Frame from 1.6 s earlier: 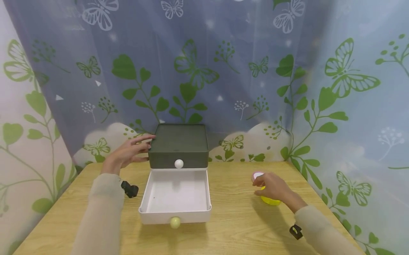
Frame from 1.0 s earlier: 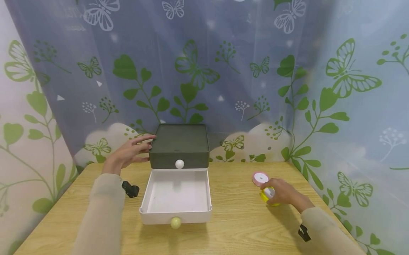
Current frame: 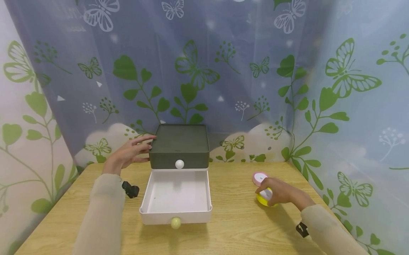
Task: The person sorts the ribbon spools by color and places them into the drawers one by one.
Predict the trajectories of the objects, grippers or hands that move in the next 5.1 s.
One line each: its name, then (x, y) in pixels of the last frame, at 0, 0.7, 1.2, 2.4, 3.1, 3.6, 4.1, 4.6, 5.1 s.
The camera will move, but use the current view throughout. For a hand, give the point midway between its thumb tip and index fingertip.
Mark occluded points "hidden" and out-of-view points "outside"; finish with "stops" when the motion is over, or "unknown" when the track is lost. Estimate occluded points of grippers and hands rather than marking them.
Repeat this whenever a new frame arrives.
yellow ribbon spool: (265, 197) (254, 191) (237, 187) (204, 186) (196, 187) (190, 188) (182, 190) (182, 193) (182, 196)
right hand: (259, 196) (247, 191) (232, 187) (201, 188) (195, 189) (189, 191) (181, 192) (181, 196) (180, 198)

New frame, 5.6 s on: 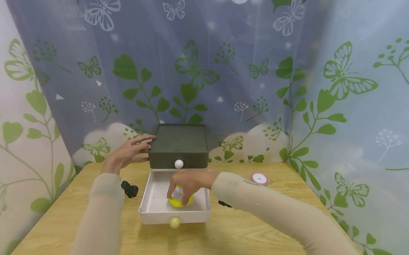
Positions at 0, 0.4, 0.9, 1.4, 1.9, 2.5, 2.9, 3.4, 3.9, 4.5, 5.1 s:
yellow ribbon spool: (180, 196) (179, 196) (181, 195) (185, 190) stops
right hand: (177, 199) (177, 199) (178, 196) (180, 189) (177, 193) (180, 216) (181, 219) (180, 222) (179, 221) (183, 215) (182, 208)

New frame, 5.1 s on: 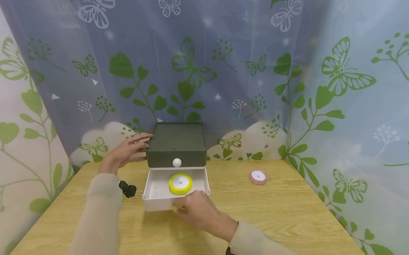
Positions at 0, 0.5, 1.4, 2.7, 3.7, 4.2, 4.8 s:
white drawer with yellow-green knob: (176, 189) (176, 188) (177, 182) (176, 176) stops
right hand: (180, 207) (177, 202) (177, 190) (178, 177) (179, 176) (181, 185) (178, 188)

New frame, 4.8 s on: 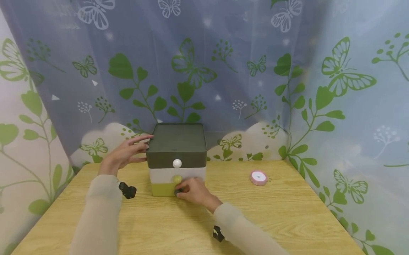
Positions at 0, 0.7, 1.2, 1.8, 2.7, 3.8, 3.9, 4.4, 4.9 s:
yellow-green drawer with dark knob: (177, 189) (177, 189) (177, 193) (177, 195) (177, 200) (176, 205) (176, 205) stops
right hand: (178, 189) (178, 189) (178, 194) (178, 199) (179, 209) (177, 220) (176, 221) (177, 224) (177, 227)

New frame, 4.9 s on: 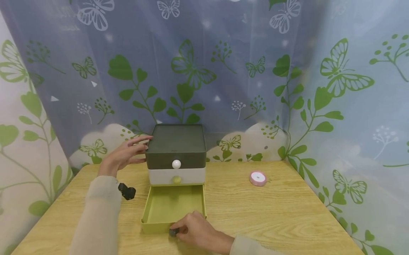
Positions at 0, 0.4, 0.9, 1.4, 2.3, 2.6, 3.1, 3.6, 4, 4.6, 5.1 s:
pink ribbon spool: (258, 178) (258, 178) (258, 178) (257, 178) (255, 178) (253, 179) (252, 182) (245, 180) (238, 180) (217, 187) (200, 193)
right hand: (176, 228) (177, 225) (215, 186) (241, 172) (249, 176) (248, 178) (248, 181) (240, 181) (233, 182) (215, 190) (198, 196)

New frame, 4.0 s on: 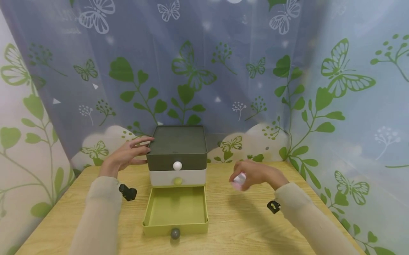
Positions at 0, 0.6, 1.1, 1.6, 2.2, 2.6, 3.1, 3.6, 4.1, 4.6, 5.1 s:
pink ribbon spool: (239, 181) (218, 188) (201, 194) (190, 199) (180, 205) stops
right hand: (234, 183) (216, 191) (199, 197) (187, 202) (180, 206) (179, 209) (181, 210) (182, 211) (180, 207) (182, 207) (179, 202)

